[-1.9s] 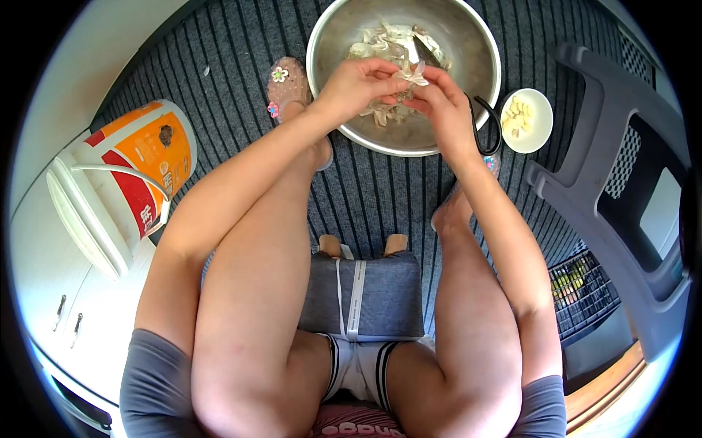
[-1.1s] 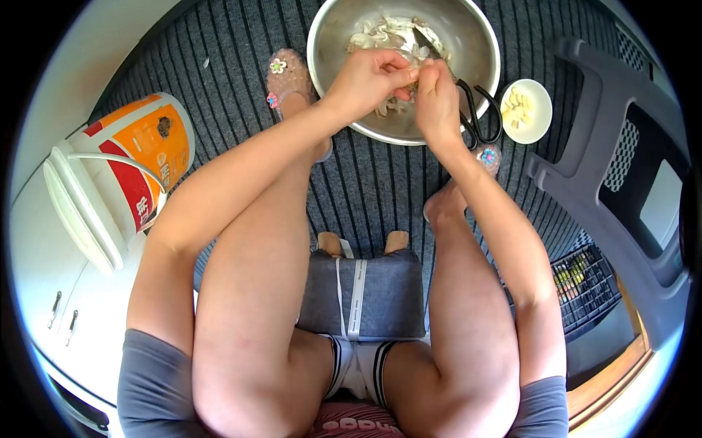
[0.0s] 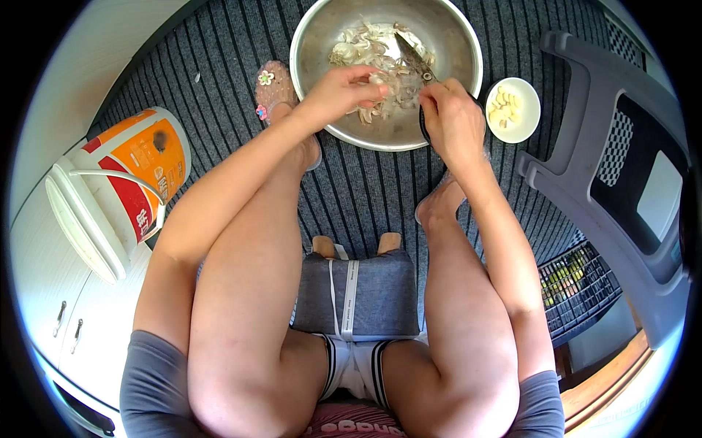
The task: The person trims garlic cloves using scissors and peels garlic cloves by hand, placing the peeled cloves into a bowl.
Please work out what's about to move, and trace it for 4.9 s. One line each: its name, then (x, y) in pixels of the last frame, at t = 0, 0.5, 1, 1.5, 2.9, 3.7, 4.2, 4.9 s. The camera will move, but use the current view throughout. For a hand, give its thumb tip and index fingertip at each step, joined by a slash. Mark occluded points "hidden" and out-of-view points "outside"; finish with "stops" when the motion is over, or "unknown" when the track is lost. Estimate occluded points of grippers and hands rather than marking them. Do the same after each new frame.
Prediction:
black-handled scissors: (437, 85) (438, 88) (444, 123) (434, 129) (424, 132) (412, 136) (420, 129) (445, 114)
piece of garlic: (376, 84) (366, 80) (369, 76) (377, 77) (390, 96) (380, 100) (390, 89) (376, 80)
left hand: (386, 88)/(384, 78) (371, 74)/(367, 67) (367, 62)/(372, 65) (381, 72)/(381, 65) (398, 100)/(404, 93) (386, 102)/(390, 102) (389, 93)/(392, 80) (370, 67)/(381, 80)
right hand: (420, 93)/(434, 97) (447, 122)/(460, 104) (430, 148)/(455, 140) (414, 153)/(448, 137) (398, 162)/(447, 152) (397, 154)/(433, 159) (405, 132)/(426, 155) (429, 127)/(457, 137)

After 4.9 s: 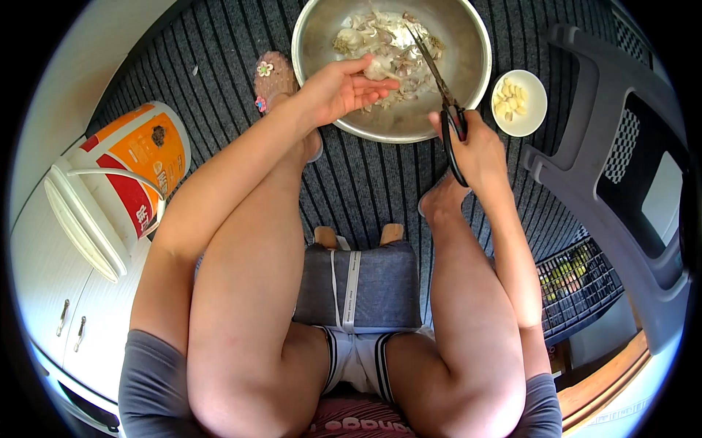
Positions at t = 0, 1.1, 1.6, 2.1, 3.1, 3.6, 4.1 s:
black-handled scissors: (449, 105) (418, 123) (417, 122) (442, 88) (445, 79) stops
piece of garlic: (377, 69) (383, 84) (382, 84) (383, 78) (402, 89) (382, 72) (394, 83)
left hand: (371, 56)/(383, 70) (378, 69)/(386, 76) (376, 72)/(386, 79) (380, 66)/(392, 71) (399, 79)/(408, 74) (385, 76)/(384, 61) (395, 83)/(394, 72)
right hand: (432, 119)/(461, 129) (407, 142)/(439, 143) (405, 140)/(436, 147) (437, 114)/(464, 111) (411, 83)/(407, 66) (405, 100)/(403, 68) (394, 94)/(401, 69)

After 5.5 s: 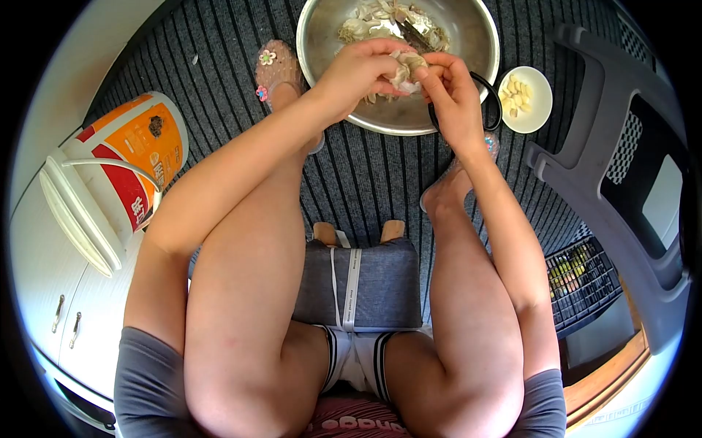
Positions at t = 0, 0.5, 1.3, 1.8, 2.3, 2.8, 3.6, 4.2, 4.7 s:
left hand: (403, 66)/(413, 55) (413, 64)/(412, 65) (412, 61)/(420, 70) (401, 54)/(408, 64) (394, 47)/(402, 42) (403, 58)/(405, 54) (406, 62)/(408, 71) (399, 62)/(402, 57) (397, 76)/(396, 73)
right hand: (424, 70)/(420, 63) (414, 72)/(423, 64) (436, 64)/(415, 62) (421, 65)/(418, 65) (414, 71)/(414, 48) (407, 72)/(413, 56) (410, 81)/(415, 69) (402, 75)/(406, 61) (397, 87)/(403, 78)

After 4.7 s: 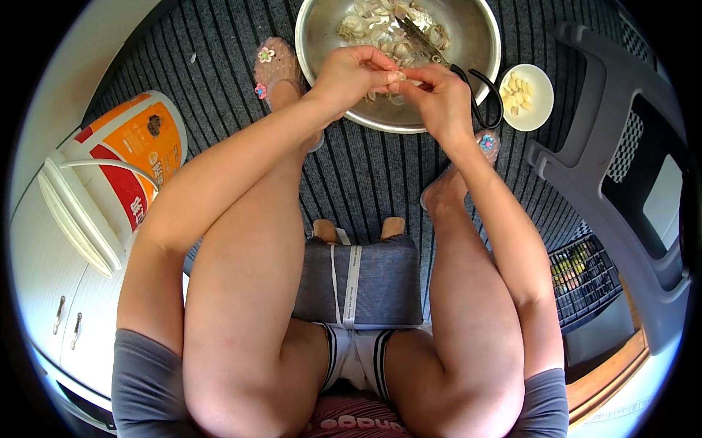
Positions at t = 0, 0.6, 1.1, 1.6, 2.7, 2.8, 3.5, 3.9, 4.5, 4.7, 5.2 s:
piece of garlic: (401, 79) (421, 78) (425, 68) (422, 77) (424, 70) (426, 72) (422, 77) (416, 74) (431, 79) (445, 70) (424, 80)
left hand: (397, 73)/(396, 70) (403, 68)/(407, 66) (402, 67)/(402, 67) (407, 78)/(410, 72) (407, 72)/(406, 66) (407, 72)/(407, 67) (411, 76)/(410, 75) (405, 73)/(408, 73) (419, 76)/(414, 78) (394, 69)/(389, 69) (415, 84)/(410, 78)
right hand: (397, 84)/(403, 75) (401, 79)/(410, 70) (427, 67)/(426, 60) (435, 73)/(424, 70) (428, 81)/(427, 67) (422, 83)/(423, 69) (420, 84)/(425, 71) (418, 84)/(422, 75) (434, 84)/(430, 73) (456, 74)/(447, 64) (433, 82)/(424, 74)

